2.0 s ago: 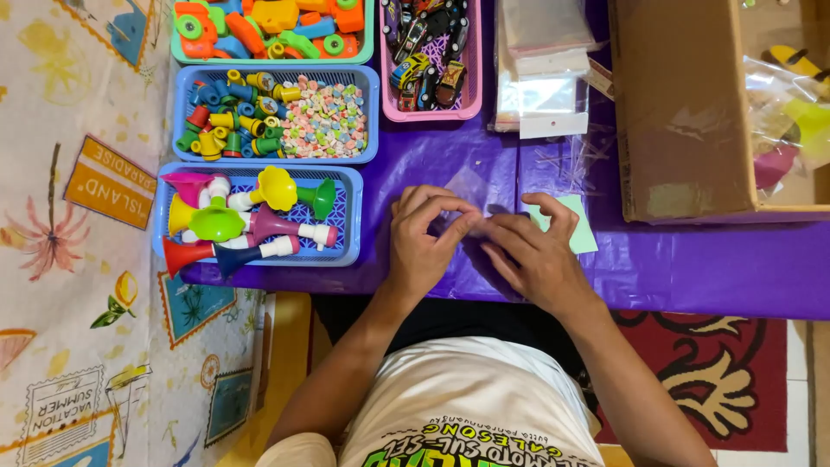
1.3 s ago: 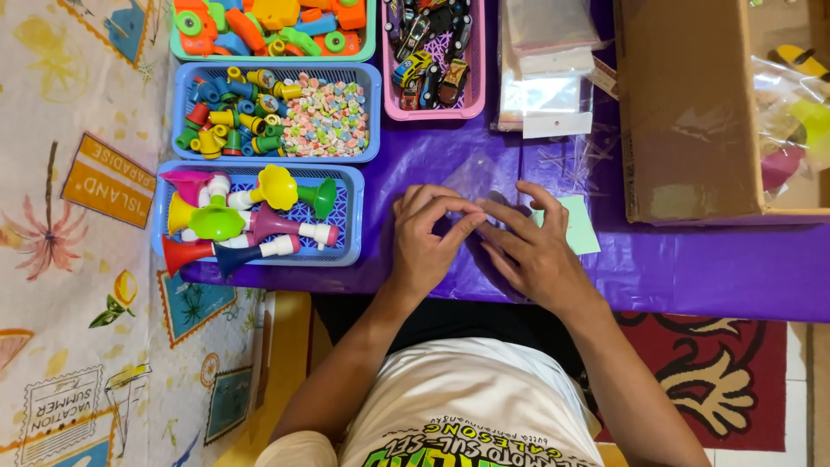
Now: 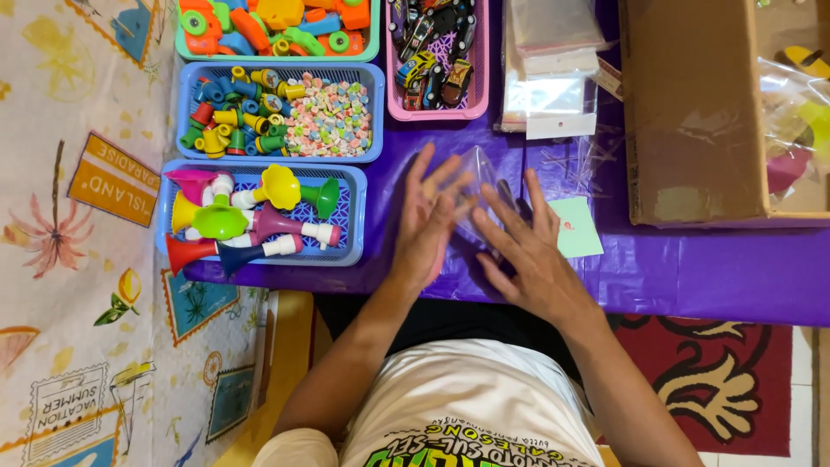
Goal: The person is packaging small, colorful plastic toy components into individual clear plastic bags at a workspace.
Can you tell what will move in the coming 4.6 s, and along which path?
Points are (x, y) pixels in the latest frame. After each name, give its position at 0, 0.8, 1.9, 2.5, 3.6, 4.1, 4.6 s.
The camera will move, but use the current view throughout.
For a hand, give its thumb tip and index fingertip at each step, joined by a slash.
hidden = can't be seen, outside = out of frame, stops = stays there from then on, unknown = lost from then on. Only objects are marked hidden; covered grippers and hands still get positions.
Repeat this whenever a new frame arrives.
clear plastic bag: (464, 195) (454, 208) (466, 215) (457, 213) (458, 198) (450, 201) (439, 211)
left hand: (452, 195)/(428, 144) (454, 185)/(456, 150) (458, 180)/(451, 146) (446, 177)/(440, 148) (479, 233)/(467, 209) (448, 209)/(444, 209) (448, 221)/(443, 216)
right hand: (482, 254)/(472, 209) (464, 264)/(446, 223) (466, 264)/(448, 225) (469, 255)/(452, 221) (483, 243)/(472, 233) (474, 248)/(461, 225) (472, 146)/(457, 141)

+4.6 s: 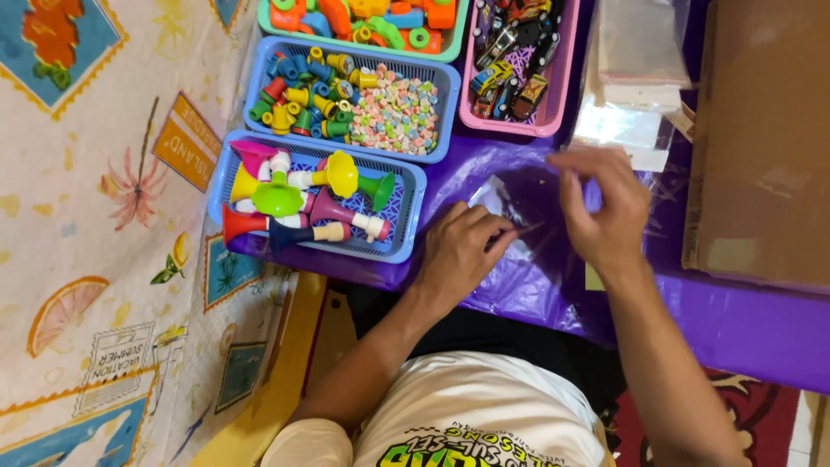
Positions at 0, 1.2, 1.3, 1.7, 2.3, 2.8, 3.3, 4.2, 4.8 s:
clear plastic bag: (508, 223) (528, 236) stops
orange toy camera with green lens: (440, 10) (456, 135) (457, 136) (440, 144) (524, 259) (540, 291) (540, 285) (554, 281) (552, 276)
left hand: (513, 234)/(509, 228) (457, 168)/(437, 124) (471, 175)/(447, 124) (424, 152)/(430, 113) (539, 287)/(542, 233) (556, 331)/(566, 281) (551, 338)/(555, 281) (547, 303)/(552, 266) (542, 297)/(547, 260)
right hand: (561, 167)/(547, 159) (453, 164)/(478, 124) (452, 166)/(478, 127) (459, 161)/(464, 139) (572, 272)/(562, 254) (591, 311)/(579, 290) (592, 303)/(582, 280) (564, 319)/(584, 282) (563, 311)/(598, 269)

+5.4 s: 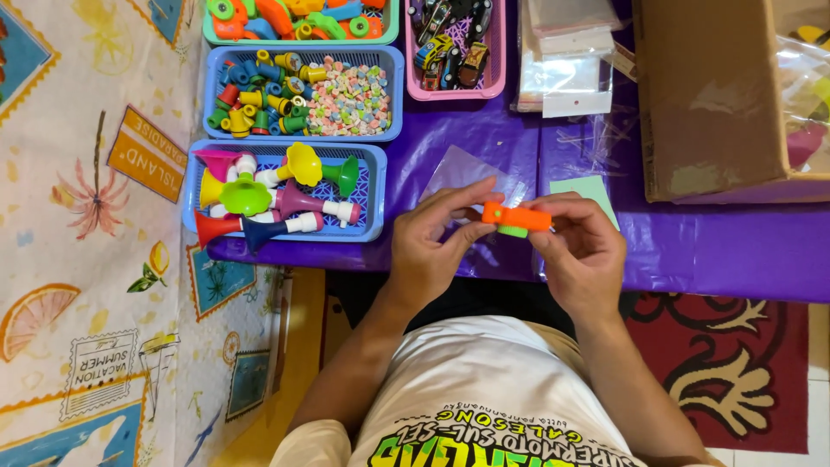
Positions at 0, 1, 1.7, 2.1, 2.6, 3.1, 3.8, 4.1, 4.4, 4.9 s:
orange toy camera with green lens: (516, 219) (522, 224) (520, 219) (517, 224) (508, 206) (506, 204) (504, 208) (506, 209) (512, 222) (519, 224)
left hand: (497, 221)/(490, 180) (504, 227)/(512, 226) (503, 231)/(495, 172) (507, 227)/(505, 197) (513, 229)/(499, 174) (509, 222)/(499, 173) (496, 216)/(494, 181) (499, 221)/(492, 183) (509, 228)/(493, 174) (510, 232)/(515, 207)
right hand: (533, 228)/(544, 204) (548, 229)/(552, 188) (533, 235)/(549, 199) (539, 228)/(550, 212) (534, 217)/(541, 217) (532, 220)/(543, 199) (526, 219)/(539, 202) (522, 220)/(536, 201) (500, 238)/(515, 184) (519, 235)/(533, 214)

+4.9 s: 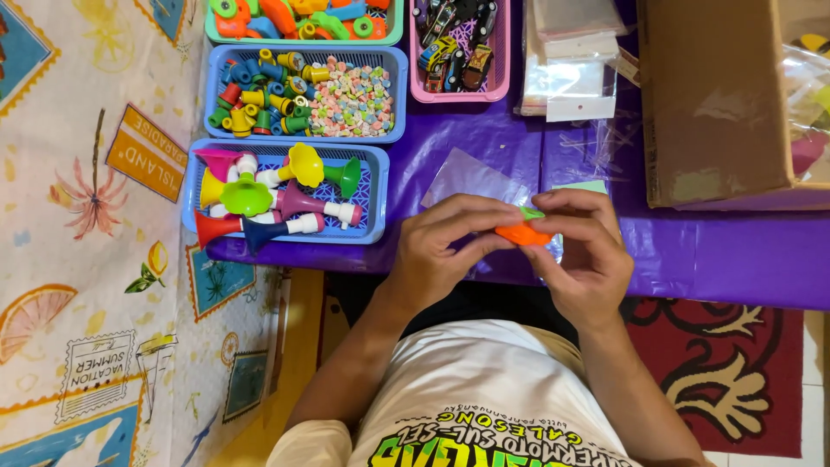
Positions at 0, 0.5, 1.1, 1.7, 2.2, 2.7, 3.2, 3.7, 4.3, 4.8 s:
orange toy camera with green lens: (524, 230) (527, 232) (553, 227) (547, 231) (549, 229) (547, 231) (547, 230) (550, 241) (549, 227) (546, 224)
left hand: (515, 237)/(521, 213) (523, 233)/(530, 219) (554, 243)/(542, 197) (544, 236)/(556, 212) (535, 236)/(535, 212) (536, 241)/(539, 219) (538, 235)/(543, 216) (542, 253)/(533, 216) (533, 225)/(542, 211) (532, 225)/(538, 212)
right hand: (523, 240)/(538, 219) (524, 243)/(538, 224) (584, 240)/(572, 225) (550, 256)/(583, 228) (556, 241)/(576, 220) (548, 243)/(569, 231) (552, 242)/(570, 229) (556, 239)/(569, 228) (541, 242)/(559, 218) (546, 241)/(556, 218)

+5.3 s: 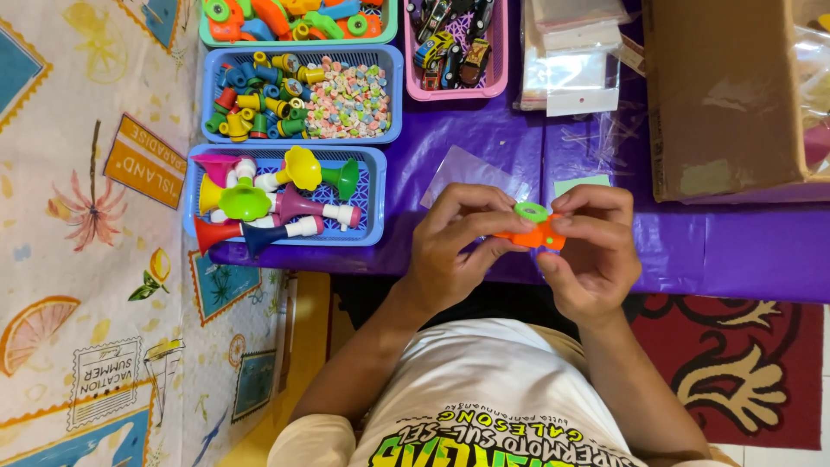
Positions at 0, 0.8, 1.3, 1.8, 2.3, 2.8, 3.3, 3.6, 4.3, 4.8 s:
orange toy camera with green lens: (533, 228) (536, 233) (532, 221) (527, 206) (520, 218) (518, 220) (515, 214) (516, 214) (513, 206) (511, 204)
left hand: (525, 236)/(525, 221) (529, 240)/(529, 224) (522, 233)/(518, 217) (515, 225)/(509, 169) (510, 233)/(506, 183) (509, 237)/(505, 191) (503, 226)/(500, 186) (507, 230)/(504, 192) (499, 218)/(498, 187) (496, 211)/(490, 180)
right hand: (543, 254)/(558, 223) (548, 251)/(548, 229) (561, 247)/(572, 213) (539, 226)/(569, 182) (527, 242)/(558, 201) (527, 240)/(556, 203) (530, 229)/(555, 201) (534, 225)/(555, 195) (551, 191)/(530, 195) (530, 205)/(537, 183)

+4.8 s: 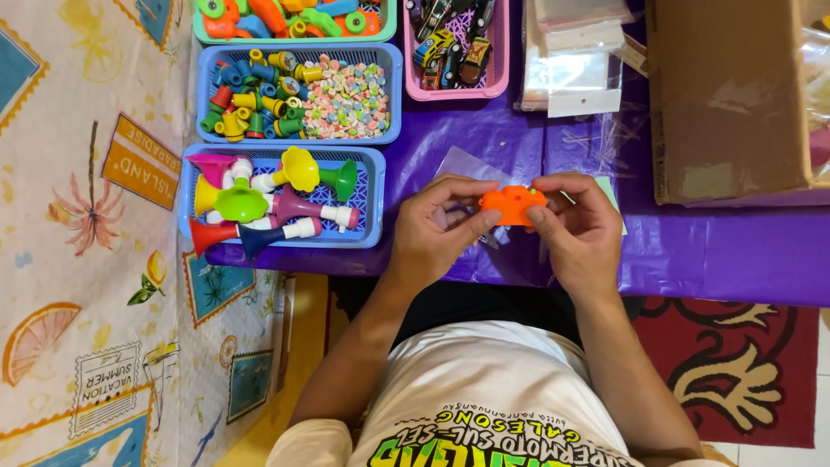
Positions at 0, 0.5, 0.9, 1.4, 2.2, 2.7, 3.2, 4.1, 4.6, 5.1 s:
left hand: (499, 214)/(492, 182) (506, 217)/(506, 188) (501, 214)/(500, 188) (504, 213)/(499, 188) (516, 226)/(503, 183) (514, 226)/(504, 183) (514, 225)/(502, 182) (503, 214)/(491, 175) (512, 224)/(510, 196) (512, 233)/(494, 183)
right hand: (533, 207)/(540, 185) (534, 202)/(542, 190) (532, 202)/(539, 191) (543, 193)/(544, 184) (543, 194)/(543, 179) (538, 193)/(543, 182) (538, 190)/(541, 179) (543, 199)/(545, 185) (527, 204)/(528, 180) (524, 199)/(522, 189)

